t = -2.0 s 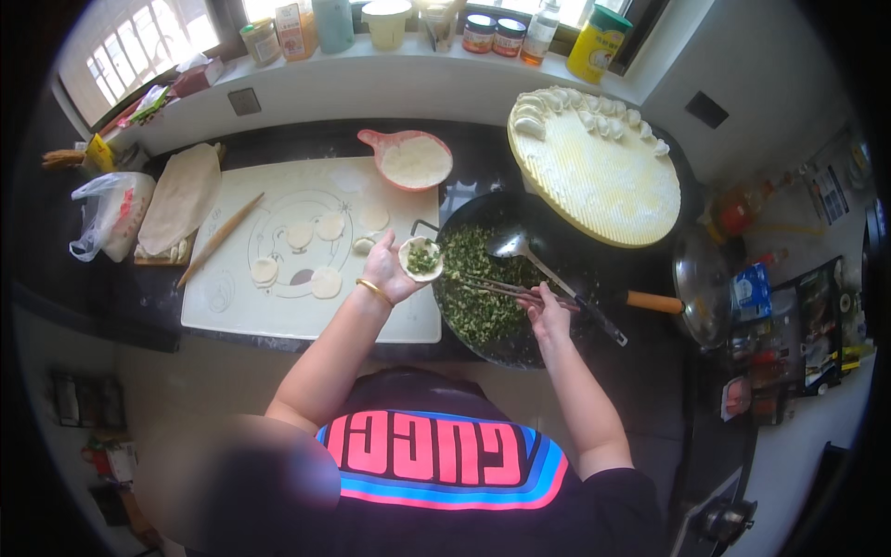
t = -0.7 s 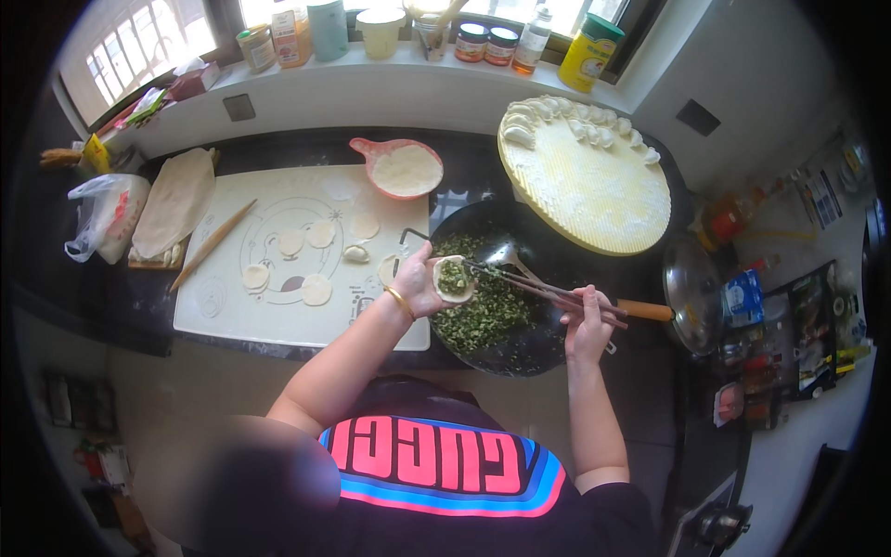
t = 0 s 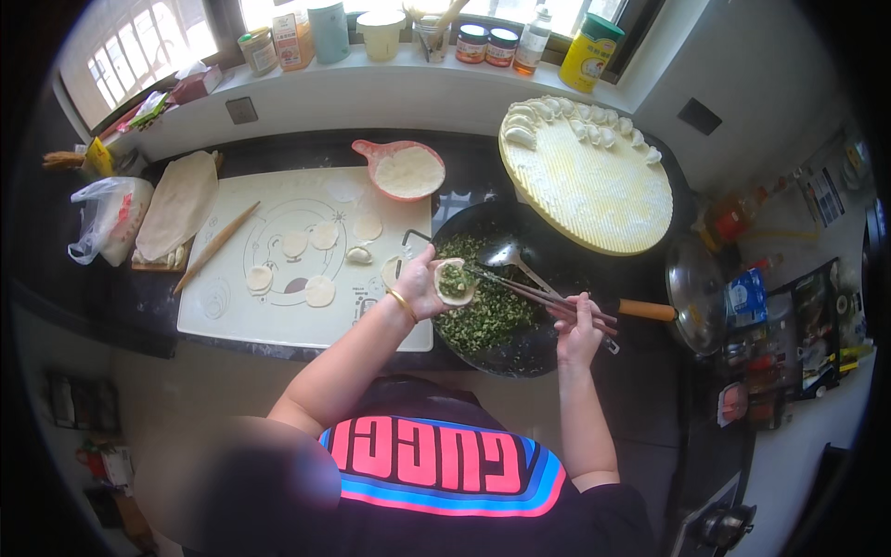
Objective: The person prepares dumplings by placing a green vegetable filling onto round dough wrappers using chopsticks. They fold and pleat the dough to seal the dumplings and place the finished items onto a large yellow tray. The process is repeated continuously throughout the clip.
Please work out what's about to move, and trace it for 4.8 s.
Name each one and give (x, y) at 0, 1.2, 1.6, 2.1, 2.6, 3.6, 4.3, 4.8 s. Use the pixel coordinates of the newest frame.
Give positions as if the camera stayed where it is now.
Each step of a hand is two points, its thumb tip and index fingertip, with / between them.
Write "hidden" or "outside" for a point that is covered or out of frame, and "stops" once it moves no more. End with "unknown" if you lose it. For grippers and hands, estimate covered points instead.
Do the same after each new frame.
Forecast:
pair of dark brown chopsticks: (546, 298) (553, 305) (537, 300) (538, 294) (533, 292) (486, 342) stops
left hand: (429, 243)/(467, 259) (431, 248)/(469, 262) (436, 250)/(474, 267) (436, 252)/(475, 271) (437, 252)/(475, 271) (434, 255)/(457, 263) (439, 254)/(472, 271) (443, 259)/(473, 280)
right hand: (589, 295)/(577, 299) (595, 305)/(581, 307) (582, 294)/(568, 299) (580, 281)/(568, 288) (577, 275)/(565, 284) (488, 338)/(481, 327) (487, 305)/(479, 280) (465, 307)/(468, 276)

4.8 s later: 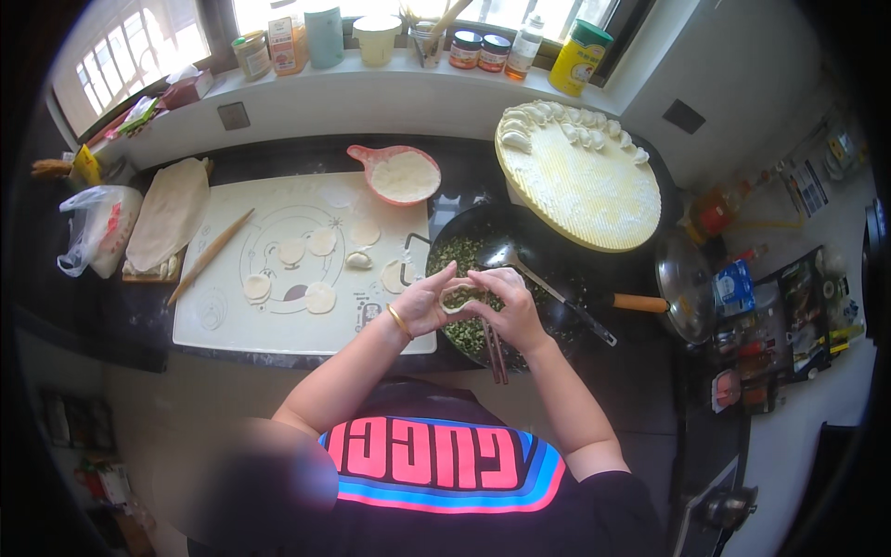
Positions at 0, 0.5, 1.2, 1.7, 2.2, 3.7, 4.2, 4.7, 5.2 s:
dumpling wrapper with green filling: (458, 298) (454, 299) (458, 299) (461, 299) (458, 302) (488, 287) stops
left hand: (447, 260)/(477, 280) (451, 264)/(475, 279) (450, 265)/(471, 279) (450, 266)/(475, 284) (456, 265)/(480, 283) (471, 284)/(480, 276) (475, 289)/(483, 279) stops
right hand: (472, 307)/(474, 276) (471, 306)/(472, 293) (480, 300)/(480, 287) (504, 287)/(502, 281) (476, 307)/(477, 297) (499, 300)/(507, 283) (501, 293)/(502, 288) (500, 286)/(500, 282) (500, 285)/(500, 280)

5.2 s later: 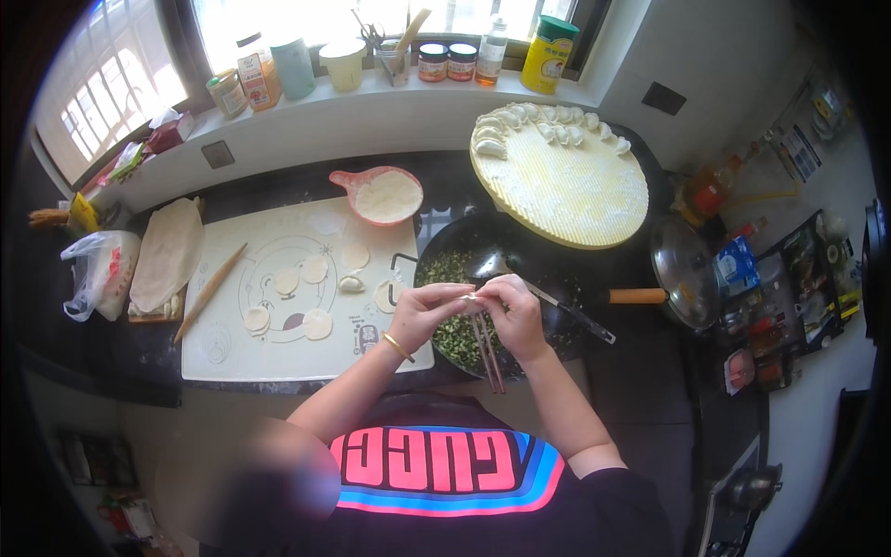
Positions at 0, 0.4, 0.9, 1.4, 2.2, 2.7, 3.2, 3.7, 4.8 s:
dumpling wrapper with green filling: (471, 301) (463, 300) (455, 295) (462, 296) (464, 299) (468, 305) (466, 302) (459, 300) (453, 309)
left hand: (461, 306)/(468, 288) (469, 312)/(469, 279) (474, 311)/(476, 279) (469, 316)/(469, 271) (469, 319)/(460, 264) (470, 319)/(456, 259) (469, 315)/(455, 259) (464, 316)/(450, 262) (457, 323)/(447, 270)
right hand: (484, 297)/(484, 292) (483, 296)/(484, 291) (476, 295)/(478, 289) (475, 290)/(476, 285) (468, 288)/(470, 284) (467, 286)/(467, 282) (464, 286)/(468, 283) (461, 290)/(459, 285) (459, 305)/(462, 300)

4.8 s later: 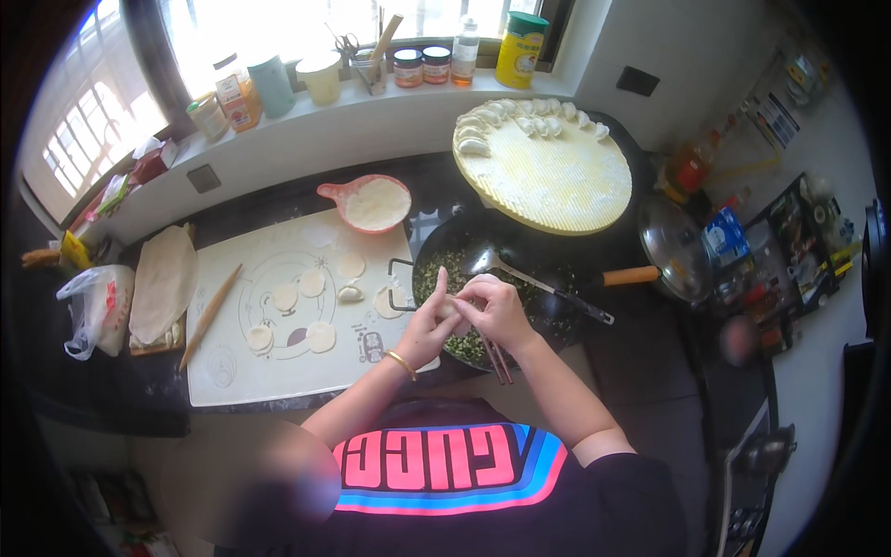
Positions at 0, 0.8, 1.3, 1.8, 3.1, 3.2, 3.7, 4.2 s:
dumpling wrapper with green filling: (454, 306) (457, 306) hidden hidden (448, 312) (445, 316) (346, 293) (360, 282)
left hand: (459, 320)/(443, 269) (459, 322)/(450, 277) (465, 322)/(460, 280) (459, 317)/(457, 281) (458, 327)/(461, 295) (454, 328)/(456, 297) (359, 309)/(356, 292) (366, 288)/(372, 281)
right hand: (459, 302)/(462, 296) (460, 302)/(463, 299) (462, 304)/(465, 299) (464, 303)/(466, 302) (460, 308)/(464, 310) (458, 309)/(461, 310) (451, 315)/(455, 318) (456, 330)/(460, 333)

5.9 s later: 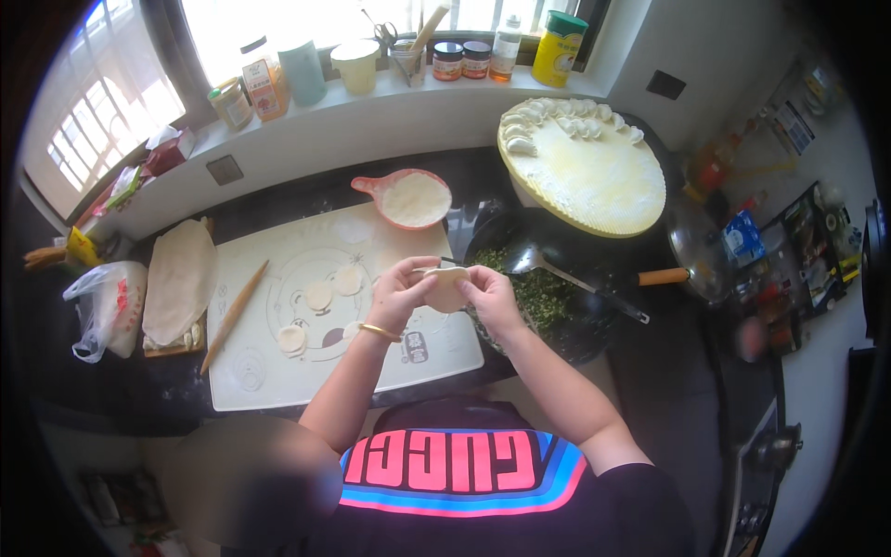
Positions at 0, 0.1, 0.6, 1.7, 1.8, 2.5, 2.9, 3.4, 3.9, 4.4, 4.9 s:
pair of dark brown chopsticks: hidden hidden (541, 348) (553, 303) (551, 302) (580, 299) (572, 299) (573, 293) (578, 291) (549, 288) (530, 292)
round dough wrapper: (445, 290) (467, 295) (481, 278) (450, 307) (447, 307) (495, 292) (498, 289) (493, 295) (476, 298) (458, 303) (458, 304)
left hand: (435, 273)/(441, 269) (461, 278)/(465, 278) (452, 264)/(470, 261) (408, 290)/(448, 280) (407, 288)/(447, 278) (464, 263)/(501, 264) (465, 264)/(501, 267) (463, 266)/(499, 271) (447, 267)/(479, 275) (423, 277)/(462, 282) (422, 279)/(461, 283)
right hand: (456, 282)/(452, 272) (477, 282)/(473, 276) (537, 344)/(527, 340) (564, 293)/(559, 292) (564, 292)/(560, 292) (601, 297)/(596, 292) (609, 308)/(600, 303) (610, 287)/(601, 286) (616, 283)/(608, 282) (557, 280)/(553, 279) (559, 289)/(555, 291)

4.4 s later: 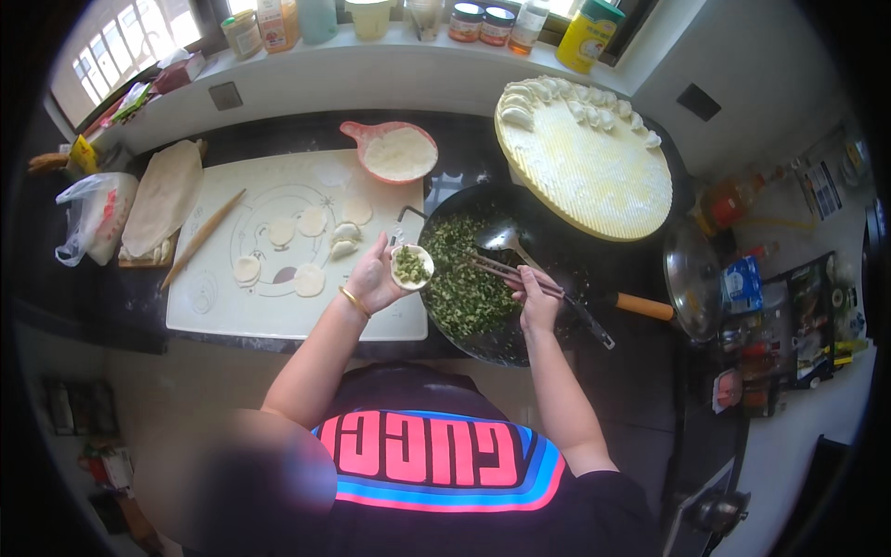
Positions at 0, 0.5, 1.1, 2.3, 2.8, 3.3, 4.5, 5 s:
pair of dark brown chopsticks: (515, 274) (497, 275) (499, 290) (550, 287) (533, 278) (526, 283) (472, 337) (472, 337)
round dough wrapper: (411, 266) (410, 268) (444, 260) (449, 272) (453, 281) (453, 279) (434, 272) (436, 277)
left hand: (381, 231)/(421, 245) (380, 233)/(420, 246) (418, 225)/(453, 239) (425, 230)/(465, 252) (435, 235)/(473, 264) (433, 234)/(473, 263) (404, 234)/(449, 252) (445, 300)/(456, 258)
right hand: (526, 268)/(522, 266) (530, 279)/(524, 280) (533, 314)/(531, 306) (591, 282)/(582, 281) (583, 271)/(574, 270) (573, 275)/(563, 276) (469, 314)/(467, 300) (451, 285)/(457, 279)

